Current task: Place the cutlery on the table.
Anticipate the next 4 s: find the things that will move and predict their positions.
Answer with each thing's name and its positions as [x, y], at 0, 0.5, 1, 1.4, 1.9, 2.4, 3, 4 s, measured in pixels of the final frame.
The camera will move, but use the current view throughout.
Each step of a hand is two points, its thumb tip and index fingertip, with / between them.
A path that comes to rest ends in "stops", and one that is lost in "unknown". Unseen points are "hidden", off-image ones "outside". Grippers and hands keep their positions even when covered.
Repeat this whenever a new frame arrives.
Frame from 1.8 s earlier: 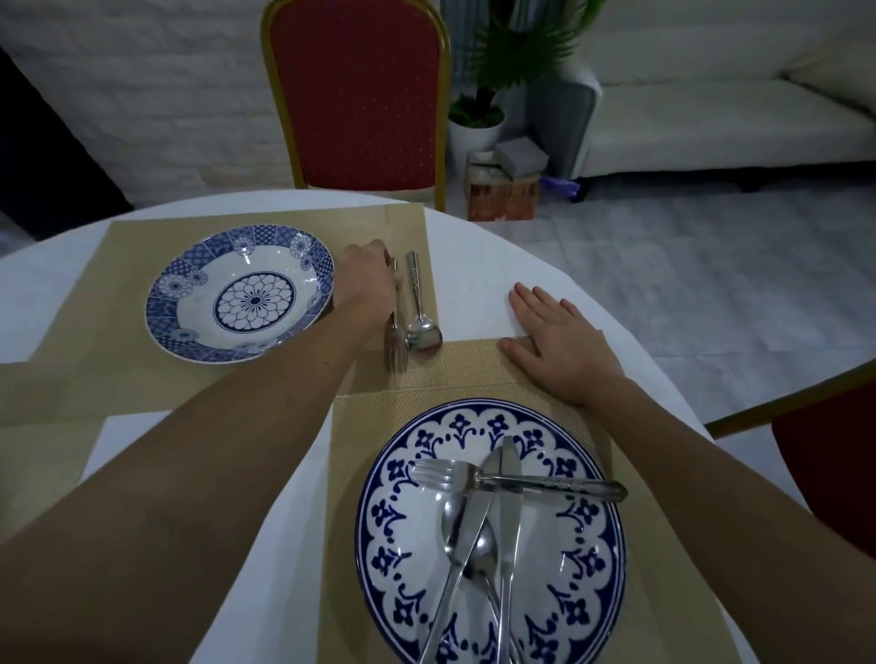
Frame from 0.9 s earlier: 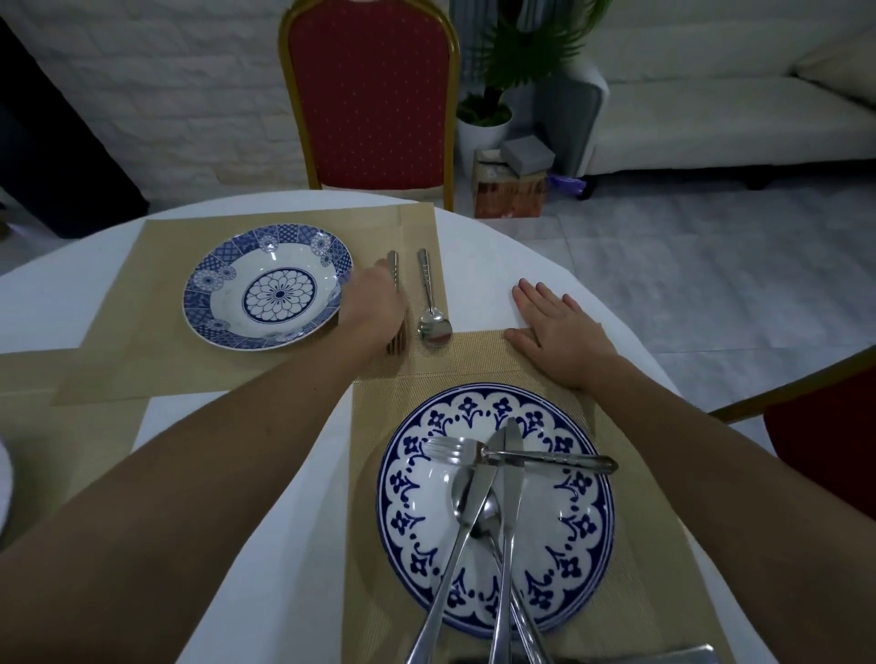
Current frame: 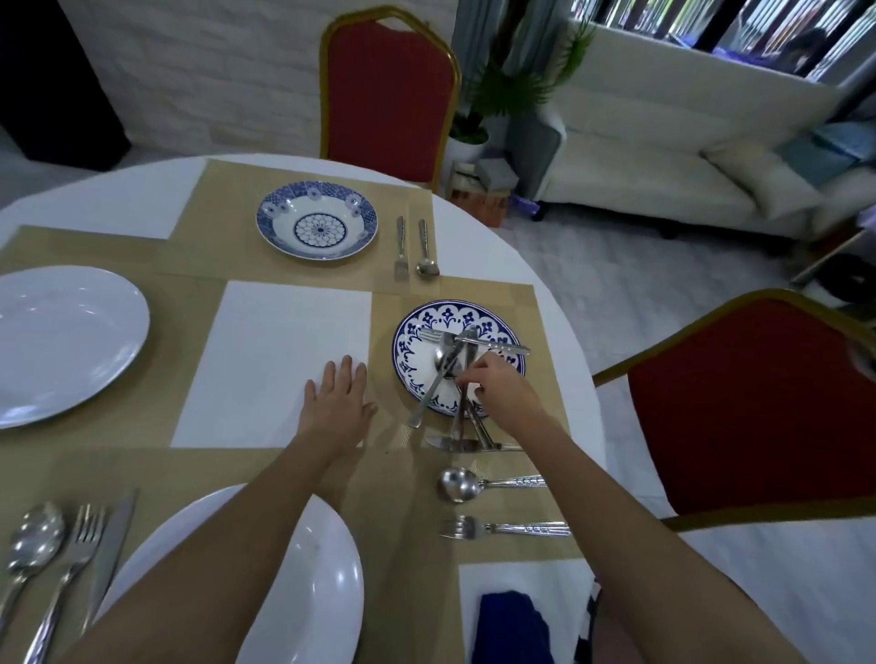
silver table knife: [464, 390] [456, 396] [426, 268] [406, 216] [383, 249] stops
silver fork: [474, 341] [474, 341] [474, 341] [474, 341] [474, 341] [474, 341] [450, 335] [462, 328]
left hand: [373, 396]/[358, 360] [373, 397]/[359, 359] [359, 352]/[341, 321] [350, 305]/[328, 281] [345, 305]/[324, 278] [344, 307]/[325, 280] [390, 349]/[395, 343] [419, 390]/[421, 384]
right hand: [481, 386]/[457, 374] [492, 415]/[464, 387] [423, 270]/[423, 266] [397, 210]/[398, 212] [384, 228]/[385, 231] [392, 230]/[388, 234] [456, 311]/[445, 307] [459, 403]/[467, 384]

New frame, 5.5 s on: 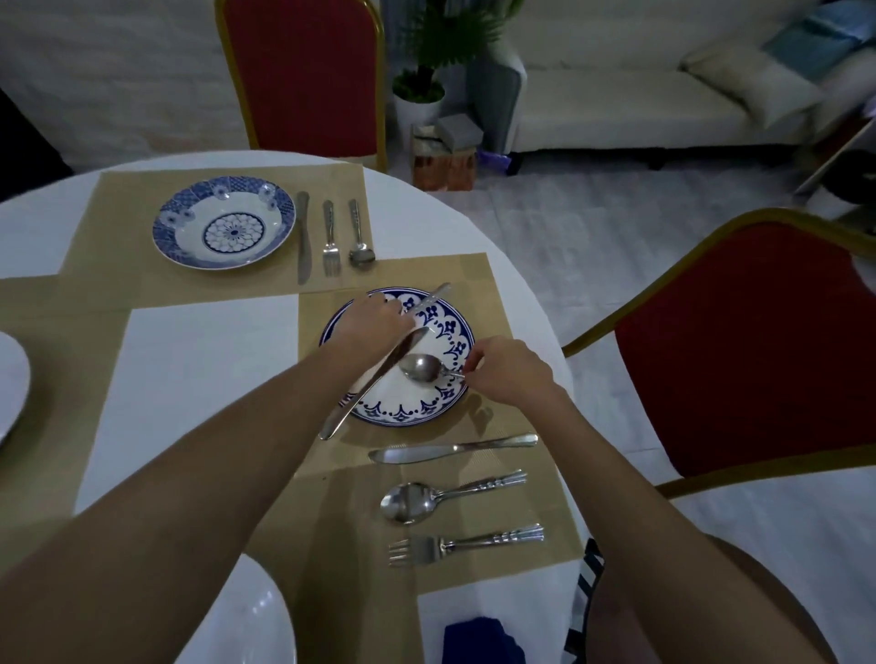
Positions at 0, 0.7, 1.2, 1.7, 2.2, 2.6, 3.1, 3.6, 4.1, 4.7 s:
silver fork: [419, 305] [362, 316] [104, 381] outside outside outside outside outside outside outside
silver spoon: [454, 372] [458, 379] [355, 354] [202, 412] [183, 441] [59, 454] outside outside outside outside
left hand: [410, 323]/[409, 311] [369, 307]/[372, 305] [137, 370]/[140, 361] outside outside outside outside outside outside outside
right hand: [465, 375]/[466, 368] [463, 378]/[472, 384] [361, 375]/[355, 355] [197, 413]/[200, 419] [170, 441]/[152, 427] [23, 458]/[24, 456] outside outside outside outside

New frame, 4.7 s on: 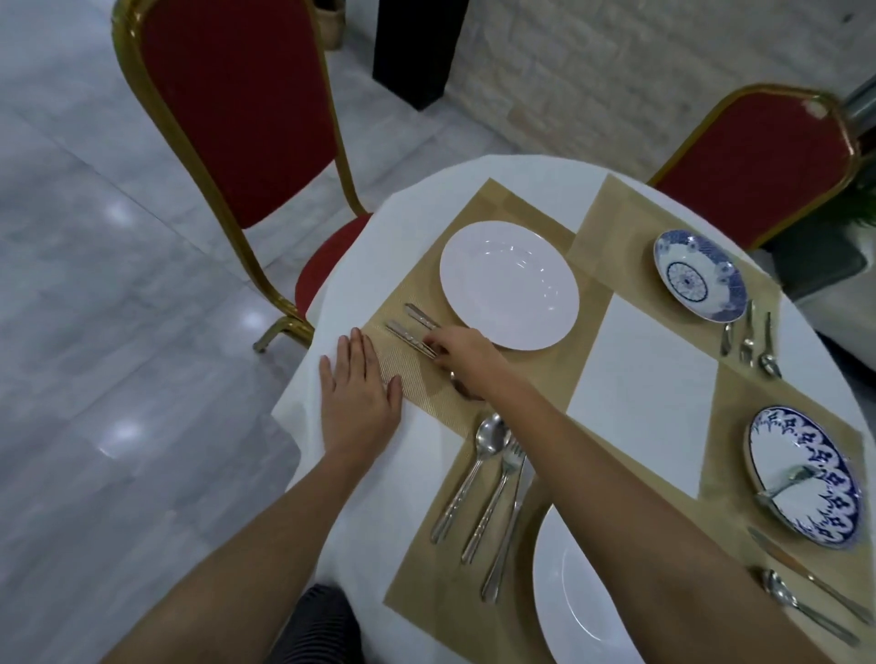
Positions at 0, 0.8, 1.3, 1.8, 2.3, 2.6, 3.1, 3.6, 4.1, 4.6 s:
silver fork: [433, 326] [433, 326] [433, 326] [457, 324] [463, 321] stops
silver spoon: [430, 356] [439, 358] [439, 358] [439, 358] [433, 353] [443, 336] [450, 341] stops
white dinner plate: [509, 285] [508, 284] [520, 259] stops
left hand: [394, 373]/[360, 334] [394, 372]/[363, 335] [396, 373]/[363, 332] [397, 372]/[363, 336] [394, 374]/[361, 340] [396, 373]/[362, 337] [484, 353]/[460, 322] [783, 478]/[763, 430] [788, 490]/[765, 469] [770, 468]/[755, 466]
right hand: [439, 359]/[426, 346] [509, 360]/[484, 313] [523, 318]/[503, 280] [459, 331]/[449, 317] [426, 363]/[425, 343] [447, 338]/[440, 325] [598, 354]/[593, 338] [827, 487]/[828, 457] [801, 503]/[783, 478] [789, 470]/[771, 465]

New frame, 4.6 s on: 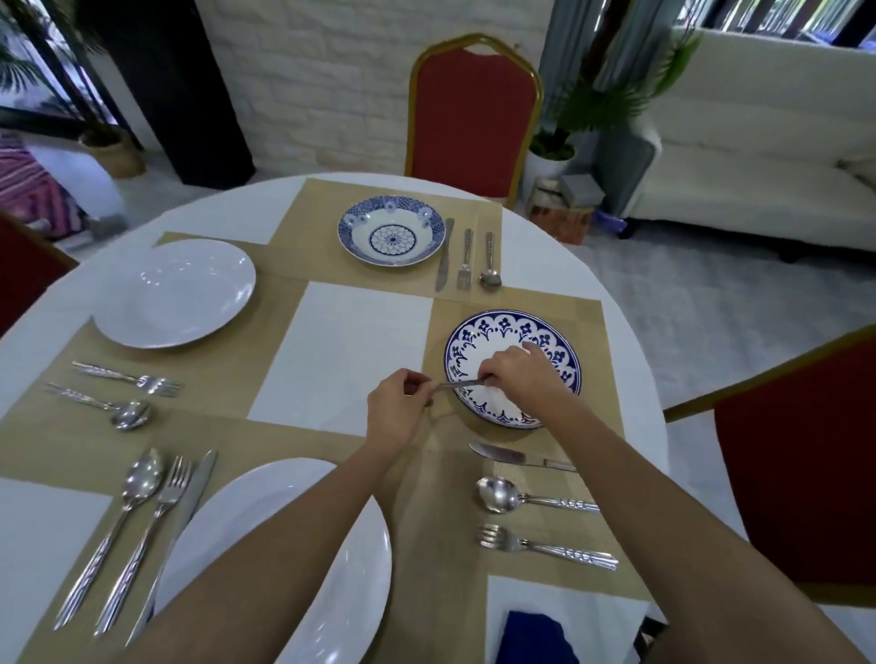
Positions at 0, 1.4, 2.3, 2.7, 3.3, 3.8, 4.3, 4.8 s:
silver table knife: [465, 383] [68, 434] [86, 437] [86, 437] [86, 437] [86, 437] [86, 437] hidden
dark blue cloth: [535, 642] [535, 642] [535, 642] [535, 642] [522, 635] [512, 622] [524, 637] outside
left hand: [435, 380]/[429, 384] [12, 506]/[5, 486] [127, 481]/[132, 434] outside/[412, 632] outside outside outside outside
right hand: [487, 370]/[481, 372] [63, 436]/[71, 432] [230, 453]/[251, 399] outside/[497, 597] outside outside outside outside

